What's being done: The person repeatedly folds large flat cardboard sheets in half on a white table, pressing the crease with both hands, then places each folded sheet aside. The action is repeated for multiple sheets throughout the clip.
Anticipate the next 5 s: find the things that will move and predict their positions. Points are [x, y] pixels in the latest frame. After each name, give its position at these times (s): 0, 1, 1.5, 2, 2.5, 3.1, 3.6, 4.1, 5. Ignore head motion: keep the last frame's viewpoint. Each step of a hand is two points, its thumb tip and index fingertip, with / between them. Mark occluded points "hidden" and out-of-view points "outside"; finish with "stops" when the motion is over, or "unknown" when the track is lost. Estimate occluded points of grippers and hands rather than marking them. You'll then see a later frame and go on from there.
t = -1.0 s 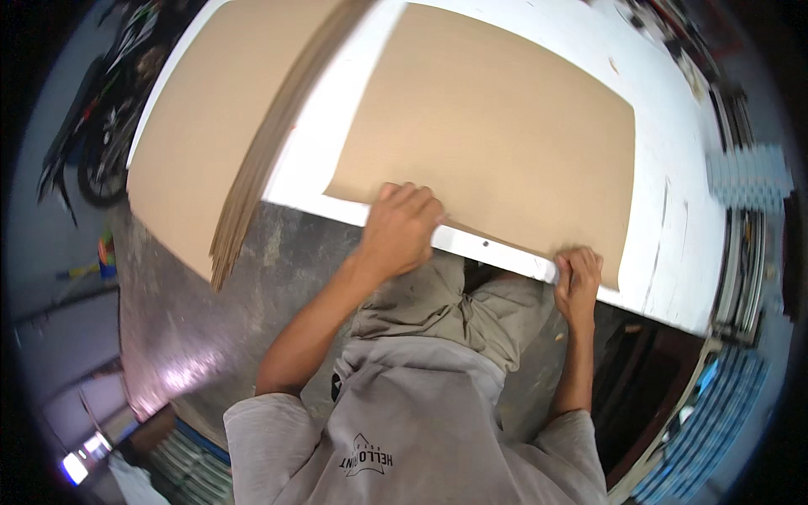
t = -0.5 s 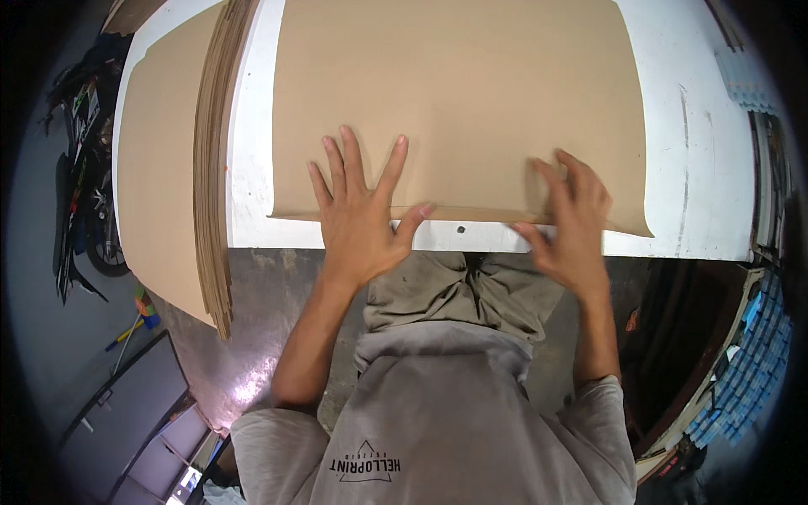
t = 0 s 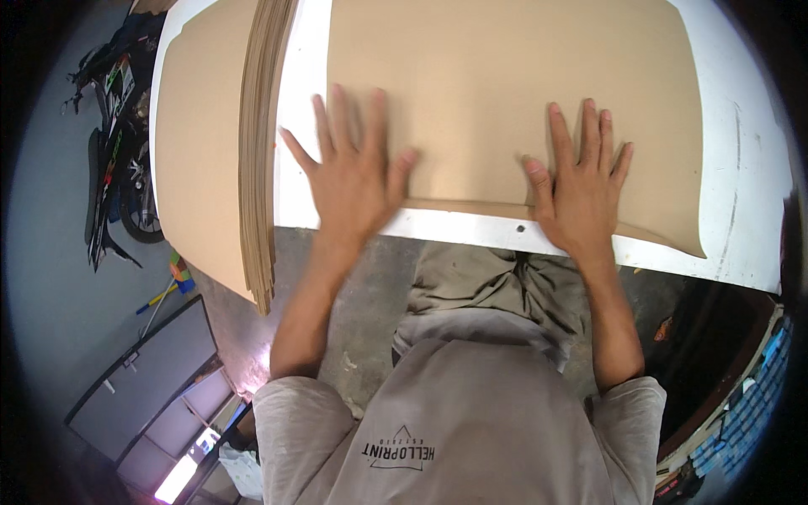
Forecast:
large brown cardboard sheet: [511, 95] [505, 113] [521, 115] [541, 113] [559, 97] [566, 93] [533, 68] [515, 92] [497, 107]
left hand: [426, 157]/[383, 97] [404, 232]/[395, 223] [481, 231]/[484, 208] [524, 238]/[526, 210] [562, 191]/[569, 127] [604, 167]/[600, 113] [538, 164]/[515, 108] [440, 219]/[440, 211] [414, 212]/[408, 203]

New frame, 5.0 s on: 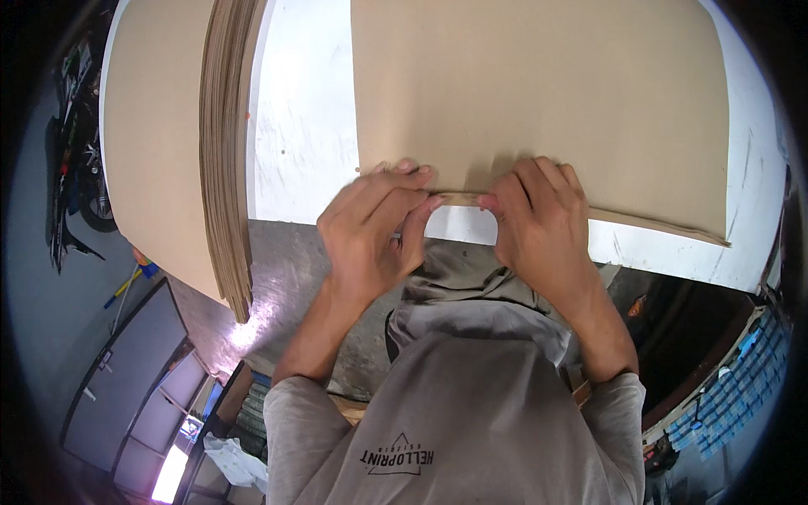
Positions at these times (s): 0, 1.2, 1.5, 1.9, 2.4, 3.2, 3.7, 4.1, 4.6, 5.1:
large brown cardboard sheet: [540, 88] [561, 62] [574, 75] [576, 89] [595, 83] [578, 72] [602, 62] [597, 64] [628, 74] [633, 110]
left hand: [427, 201]/[424, 191] [410, 162]/[340, 96] [487, 101]/[457, 54] [477, 101]/[445, 59] [521, 105]/[486, 58] [417, 90]/[373, 50] [397, 89]/[354, 53] [397, 85]/[348, 40] [513, 157]/[518, 131] [495, 217]/[518, 212]
right hand: [494, 199]/[503, 199] [480, 173]/[518, 151] [511, 159]/[530, 142] [532, 118]/[566, 78] [615, 127]/[646, 99] [537, 112]/[571, 70] [570, 138]/[613, 88] [680, 147]/[706, 130] [711, 199]/[713, 181] [658, 254]/[674, 245]

